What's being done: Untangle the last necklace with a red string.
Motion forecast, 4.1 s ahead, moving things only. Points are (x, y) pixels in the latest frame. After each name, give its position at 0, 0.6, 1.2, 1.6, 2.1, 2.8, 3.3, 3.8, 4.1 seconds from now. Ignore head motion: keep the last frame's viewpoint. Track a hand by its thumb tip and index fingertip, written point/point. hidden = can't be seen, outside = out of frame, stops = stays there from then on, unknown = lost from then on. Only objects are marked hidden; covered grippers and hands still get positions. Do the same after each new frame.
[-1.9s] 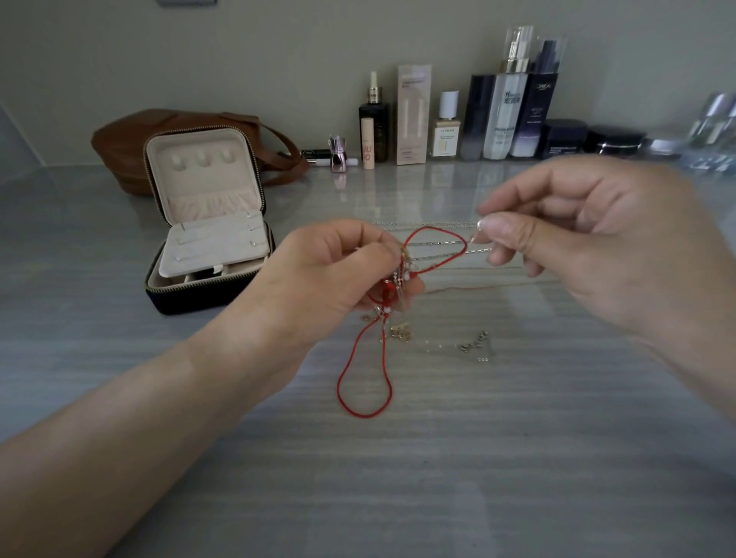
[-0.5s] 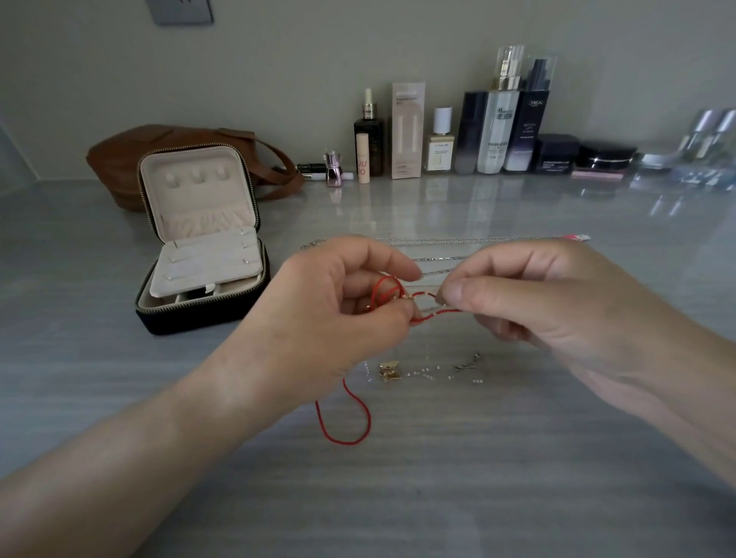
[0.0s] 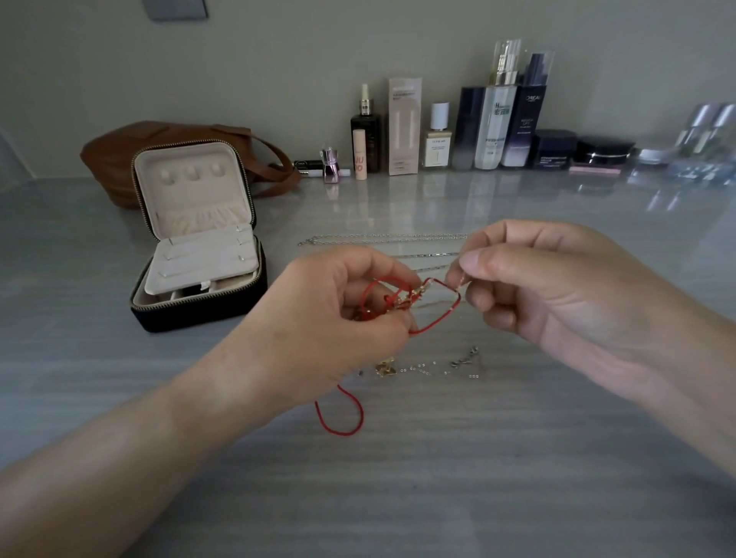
left hand: (435, 322)/(440, 280) (428, 300)/(427, 307) (446, 305)/(429, 307) (427, 293)/(437, 308) (420, 286)/(430, 284) (433, 294)/(445, 291) (422, 303)/(433, 307) (408, 293)/(408, 289) (420, 325)/(436, 319)
right hand: (451, 268)/(460, 267) (469, 276)/(461, 272) (429, 291)/(436, 301) (427, 312)/(431, 310) (420, 294)/(412, 298) (423, 313)/(420, 312) (439, 307)/(436, 306) (424, 303)/(423, 312) (428, 291)/(434, 301)

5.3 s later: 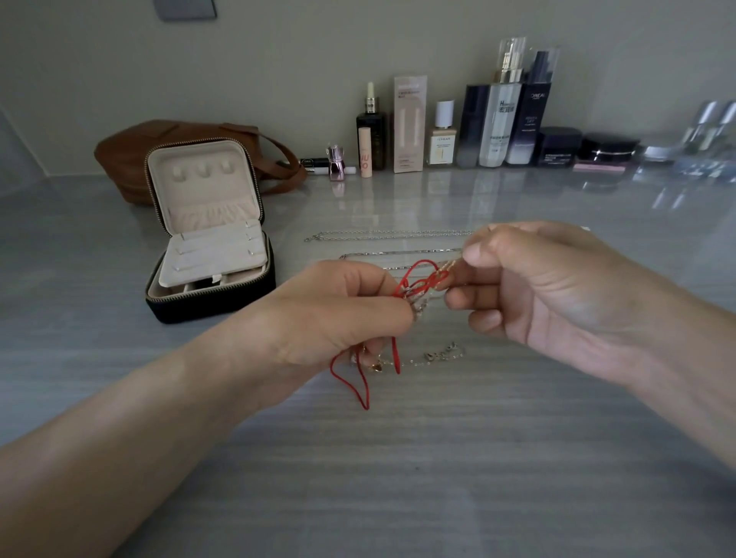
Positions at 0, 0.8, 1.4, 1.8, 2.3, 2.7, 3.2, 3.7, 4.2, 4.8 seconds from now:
tangled red string necklace and thin chains: (412, 295) (408, 290) (404, 286) (401, 289) (396, 292) (398, 287) (396, 288) (396, 283) (392, 275) (401, 272)
left hand: (411, 336)/(417, 331) (415, 338)/(416, 328) (438, 304)/(435, 294) (422, 295)/(423, 303) (415, 286)/(416, 311) (411, 273)/(420, 294) (405, 268)/(412, 288) (407, 279)/(409, 289) (401, 269)/(399, 271) (420, 266)/(411, 260)
right hand: (452, 262)/(475, 267) (461, 254)/(473, 234) (436, 266)/(427, 283) (403, 303)/(416, 298) (423, 270)/(431, 283) (388, 331)/(400, 320) (439, 273)/(439, 275) (451, 255)/(450, 260) (402, 319)/(405, 311) (409, 283)/(416, 281)

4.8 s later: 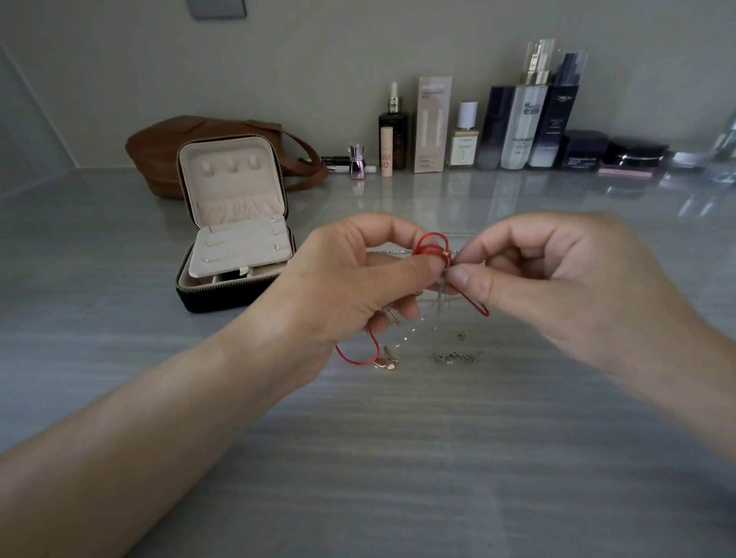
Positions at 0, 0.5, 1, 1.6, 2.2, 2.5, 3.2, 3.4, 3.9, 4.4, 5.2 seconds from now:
tangled red string necklace and thin chains: (430, 270) (432, 283) (441, 292) (435, 307) (446, 313) (442, 309) (431, 291) (438, 294) (461, 293) (454, 312) (436, 292)
left hand: (448, 265)/(442, 259) (447, 264)/(439, 264) (460, 278)/(455, 281) (451, 281)/(452, 297) (470, 293)/(462, 292) (453, 288)/(465, 289) (400, 243)/(404, 254) (409, 243)/(402, 259) (429, 266)/(417, 309) (456, 298)/(462, 287) (437, 271)/(445, 269)
right hand: (438, 282)/(446, 280) (457, 259)/(438, 265) (461, 280)/(459, 268) (446, 289)/(445, 293) (447, 283)/(453, 290) (457, 270)/(458, 291) (467, 277)/(461, 294) (480, 273)/(466, 293) (488, 250)/(479, 273) (460, 255)/(467, 279) (462, 264)/(471, 273)

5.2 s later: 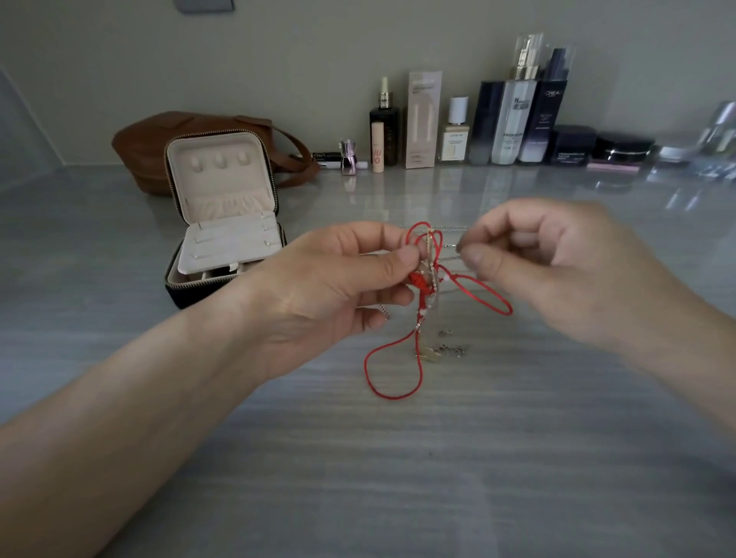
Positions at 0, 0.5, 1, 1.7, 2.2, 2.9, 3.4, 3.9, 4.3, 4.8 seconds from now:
tangled red string necklace and thin chains: (424, 285) (421, 282) (408, 278) (418, 267) (421, 259) (463, 315) (434, 319) (433, 333) (428, 307) (432, 281)
left hand: (425, 264)/(433, 262) (420, 260)/(429, 258) (409, 249)/(419, 254) (427, 252)/(419, 265) (417, 253)/(421, 259) (489, 315)/(480, 266) (467, 287)/(453, 284) (463, 305)/(450, 305) (432, 271)/(438, 292) (419, 260)/(427, 279)
right hand: (450, 257)/(459, 265) (427, 318)/(420, 305) (439, 284)/(444, 277) (498, 220)/(519, 230) (523, 222)/(508, 235) (476, 245)/(468, 266) (452, 278)/(451, 282) (446, 296)/(442, 302) (458, 270)/(448, 259) (504, 237)/(491, 250)

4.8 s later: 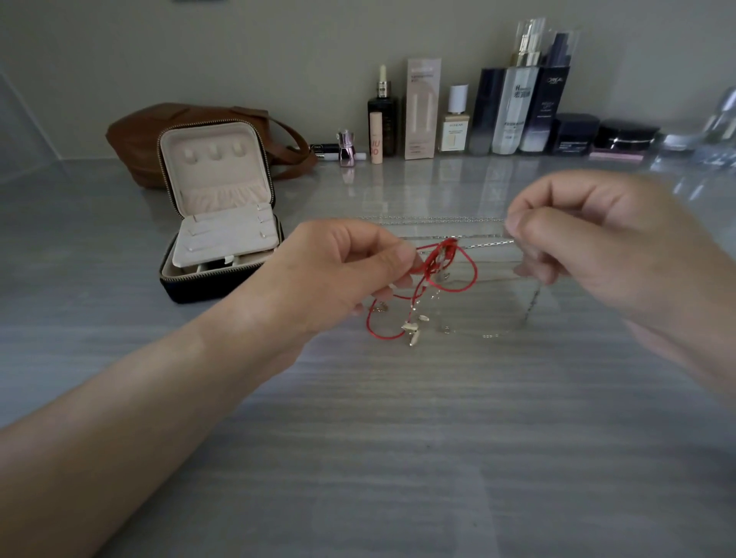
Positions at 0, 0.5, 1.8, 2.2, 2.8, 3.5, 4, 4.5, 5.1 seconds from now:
tangled red string necklace and thin chains: (430, 272) (423, 274) (435, 282) (414, 288) (418, 278) (424, 285) (429, 290) (408, 264) (410, 273)
left hand: (416, 250)/(425, 270) (421, 231)/(426, 240) (436, 252)/(427, 250) (428, 286)/(457, 273) (426, 266)/(434, 272) (432, 263)/(441, 275) (440, 262)/(442, 268) (415, 240)/(413, 248) (417, 251)/(417, 265)
right hand: (504, 225)/(490, 238) (438, 250)/(450, 279) (451, 256)/(466, 257) (476, 254)/(465, 264) (462, 279)/(481, 291) (435, 264)/(445, 273) (435, 276)/(452, 286) (470, 265)/(469, 266) (527, 233)/(533, 217)

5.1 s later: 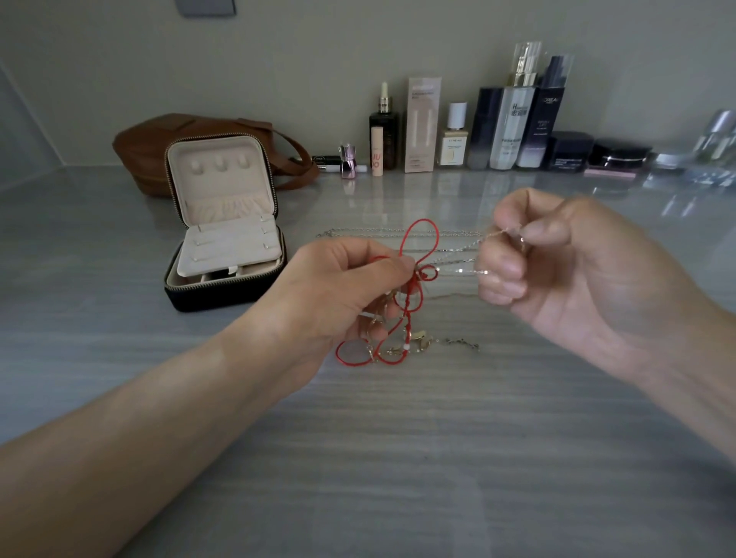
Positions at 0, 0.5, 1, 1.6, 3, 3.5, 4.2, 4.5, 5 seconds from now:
tangled red string necklace and thin chains: (409, 288) (404, 284) (412, 286) (418, 289) (413, 299) (416, 297) (423, 308) (433, 309) (428, 303)
left hand: (416, 266)/(417, 279) (409, 257)/(410, 264) (419, 264)/(420, 264) (425, 265)/(429, 270) (439, 272)/(444, 283) (431, 269)/(439, 280) (441, 287)/(445, 286) (452, 288)/(452, 293) (448, 286)/(441, 293)
right hand: (522, 252)/(528, 237) (446, 279)/(464, 290) (549, 167)/(561, 192) (449, 269)/(462, 284) (446, 280)/(450, 277) (416, 280)/(428, 278) (482, 294)/(477, 285) (511, 290)/(475, 270) (516, 251)/(501, 219)

